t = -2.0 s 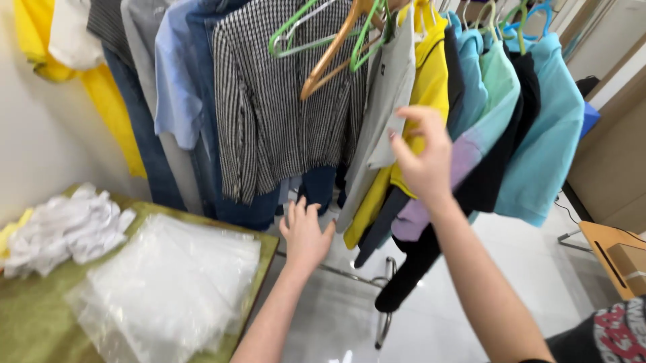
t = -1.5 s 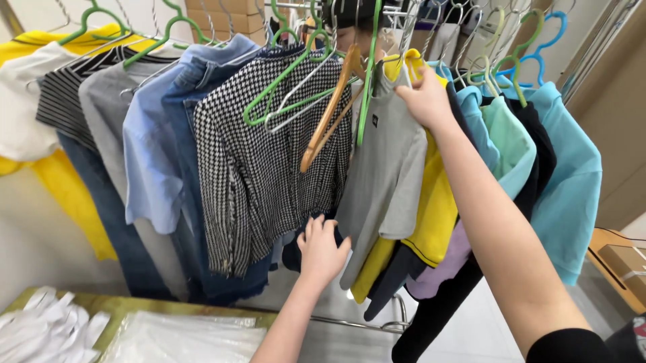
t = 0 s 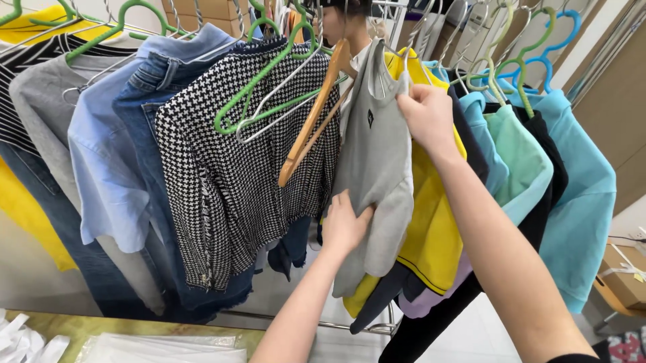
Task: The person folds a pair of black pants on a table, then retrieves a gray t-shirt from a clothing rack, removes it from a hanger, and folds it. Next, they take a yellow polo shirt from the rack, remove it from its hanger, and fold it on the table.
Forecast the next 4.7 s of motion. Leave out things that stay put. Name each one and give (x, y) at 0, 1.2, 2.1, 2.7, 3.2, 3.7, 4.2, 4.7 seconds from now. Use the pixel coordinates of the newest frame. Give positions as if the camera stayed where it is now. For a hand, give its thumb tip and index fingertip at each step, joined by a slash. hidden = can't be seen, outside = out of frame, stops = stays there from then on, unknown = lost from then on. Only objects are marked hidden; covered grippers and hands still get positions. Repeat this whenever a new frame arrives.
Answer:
gray t-shirt: (373, 171) outside outside outside outside outside outside outside
white wire hanger: (402, 73) (397, 301) outside outside outside outside (469, 337) (486, 234)
left hand: (373, 207)/(346, 193) (326, 287)/(315, 255) outside outside outside outside outside outside
right hand: (404, 100)/(405, 111) (448, 339)/(463, 352) outside outside outside (337, 334)/(336, 338) (475, 282)/(484, 299) (456, 155)/(480, 184)

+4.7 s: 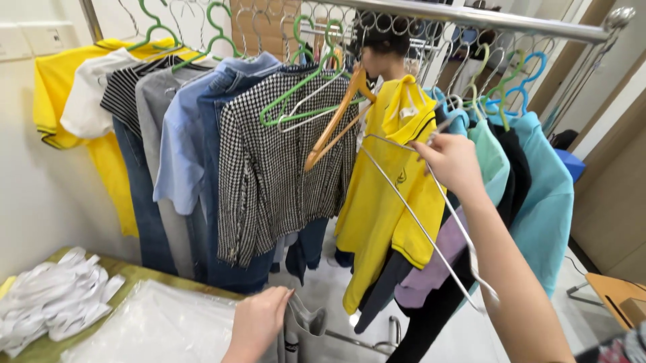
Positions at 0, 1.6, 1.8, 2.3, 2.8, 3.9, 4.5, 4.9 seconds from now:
gray t-shirt: (298, 333) (259, 346) outside outside outside outside outside outside
white wire hanger: (432, 202) (365, 145) hidden hidden hidden hidden hidden hidden
left hand: (290, 294)/(280, 306) (243, 281)/(242, 289) (238, 299)/(235, 311) outside unknown
right hand: (412, 142)/(429, 165) (361, 193)/(359, 187) (296, 302)/(278, 277) outside outside outside outside outside

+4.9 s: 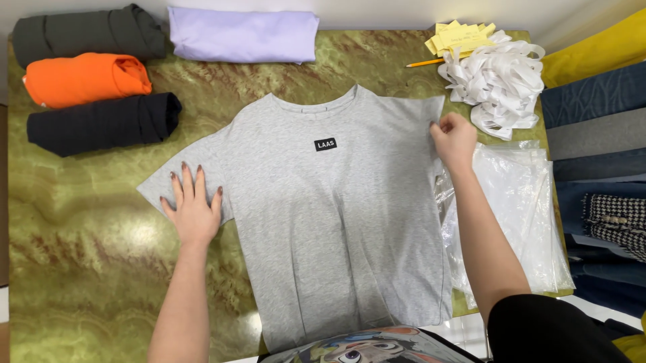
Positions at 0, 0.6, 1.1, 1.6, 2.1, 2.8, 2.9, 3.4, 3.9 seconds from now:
gray t-shirt: (333, 212) (321, 223) (319, 229) (300, 246) (256, 258) (267, 237) (271, 233) (282, 202) (285, 187)
left hand: (219, 190)/(200, 170) (217, 193)/(198, 172) (205, 211)/(181, 191) (187, 238)/(165, 218) (160, 239)/(165, 230) (152, 206)/(116, 199) (170, 206)/(137, 192) (181, 171)/(153, 162) (250, 246)/(243, 241)
right hand: (431, 128)/(436, 129) (369, 173)/(379, 160) (362, 178)/(374, 177) (344, 176)/(347, 177) (119, 279)/(113, 271) (282, 154)/(302, 140) (280, 158)/(295, 148) (303, 85)/(311, 82) (351, 211)/(361, 193)

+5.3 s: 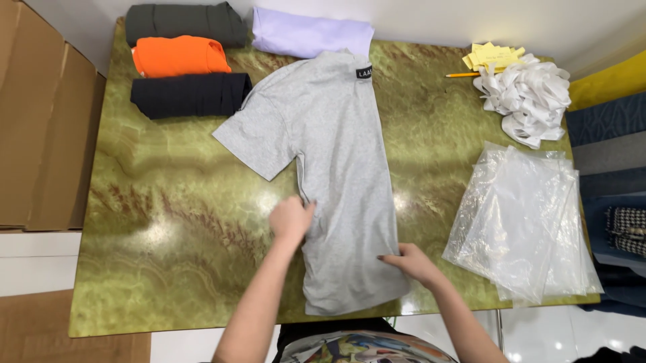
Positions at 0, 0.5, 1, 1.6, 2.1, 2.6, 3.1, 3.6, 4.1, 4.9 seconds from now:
gray t-shirt: (338, 176) (353, 179) (350, 175) (336, 160) (338, 162) (338, 162) (338, 162) (335, 165) (336, 167) (343, 192)
left hand: (313, 203)/(302, 208) (255, 134)/(230, 129) (246, 168)/(242, 174) (276, 259)/(275, 276) (235, 208)/(230, 211) (215, 98)/(215, 121) (215, 113)/(206, 131) (267, 239)/(253, 246) (288, 235)/(287, 243) (248, 267)/(255, 236)
right hand: (379, 258)/(380, 254) (419, 245)/(418, 237) (439, 221)/(440, 224) (418, 104)/(427, 84) (329, 220)/(343, 208) (333, 227)/(343, 214) (334, 231)/(344, 217) (324, 246)/(335, 225) (293, 269)/(289, 232) (342, 247)/(348, 257)

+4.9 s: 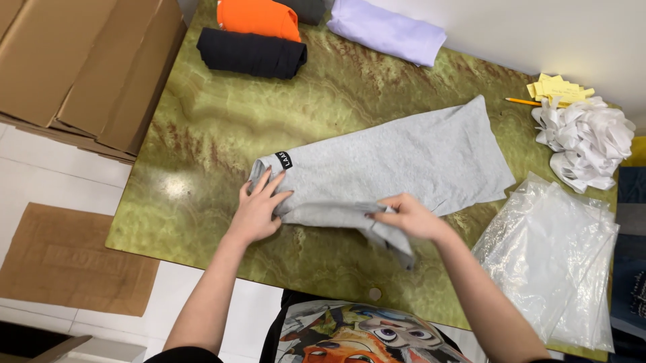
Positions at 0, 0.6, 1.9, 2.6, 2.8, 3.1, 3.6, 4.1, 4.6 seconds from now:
gray t-shirt: (384, 173) (391, 161) (399, 155) (423, 153) (421, 154) (423, 155) (419, 164) (419, 182) (419, 182)
left hand: (277, 220)/(290, 194) (295, 207)/(289, 182) (277, 175)/(269, 170) (346, 167)/(351, 162) (329, 167)/(341, 160) (319, 167)/(341, 161) (332, 216)/(345, 204) (374, 259)/(374, 253) (391, 250)/(403, 226)
right hand: (373, 220)/(377, 230) (380, 161)/(388, 139) (375, 158)/(384, 141) (356, 186)/(362, 165) (335, 194)/(342, 170) (338, 198)/(344, 177) (350, 221)/(357, 210) (380, 285)/(394, 252) (407, 258)/(410, 243)

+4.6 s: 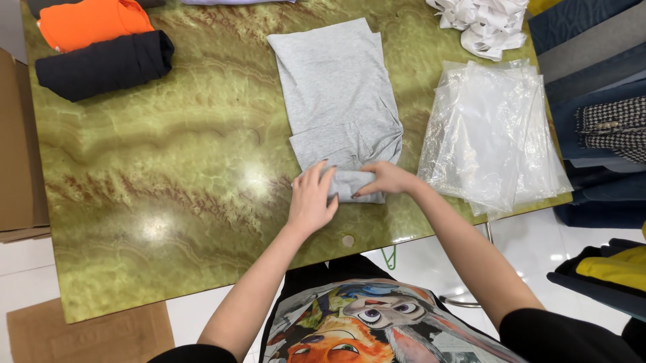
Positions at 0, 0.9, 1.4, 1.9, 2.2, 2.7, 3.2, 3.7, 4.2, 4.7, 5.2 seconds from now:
gray t-shirt: (338, 121) (345, 128) (343, 126) (344, 128) (348, 130) (351, 136) (356, 146) (355, 145) (353, 147) (350, 158) (350, 159)
left hand: (336, 198)/(336, 171) (354, 193)/(351, 169) (345, 188)/(344, 160) (351, 184)/(352, 154) (343, 175)/(348, 156) (350, 189)/(355, 152) (348, 180)/(352, 157) (343, 172)/(350, 151) (343, 178)/(351, 149) (344, 171)/(353, 147) (341, 181)/(351, 150)
right hand: (357, 198)/(357, 182) (361, 196)/(365, 175) (356, 190)/(354, 158) (358, 184)/(357, 160) (357, 182)/(354, 152) (361, 181)/(357, 155) (365, 189)/(362, 154) (364, 180)/(358, 146) (363, 178)/(357, 150) stops

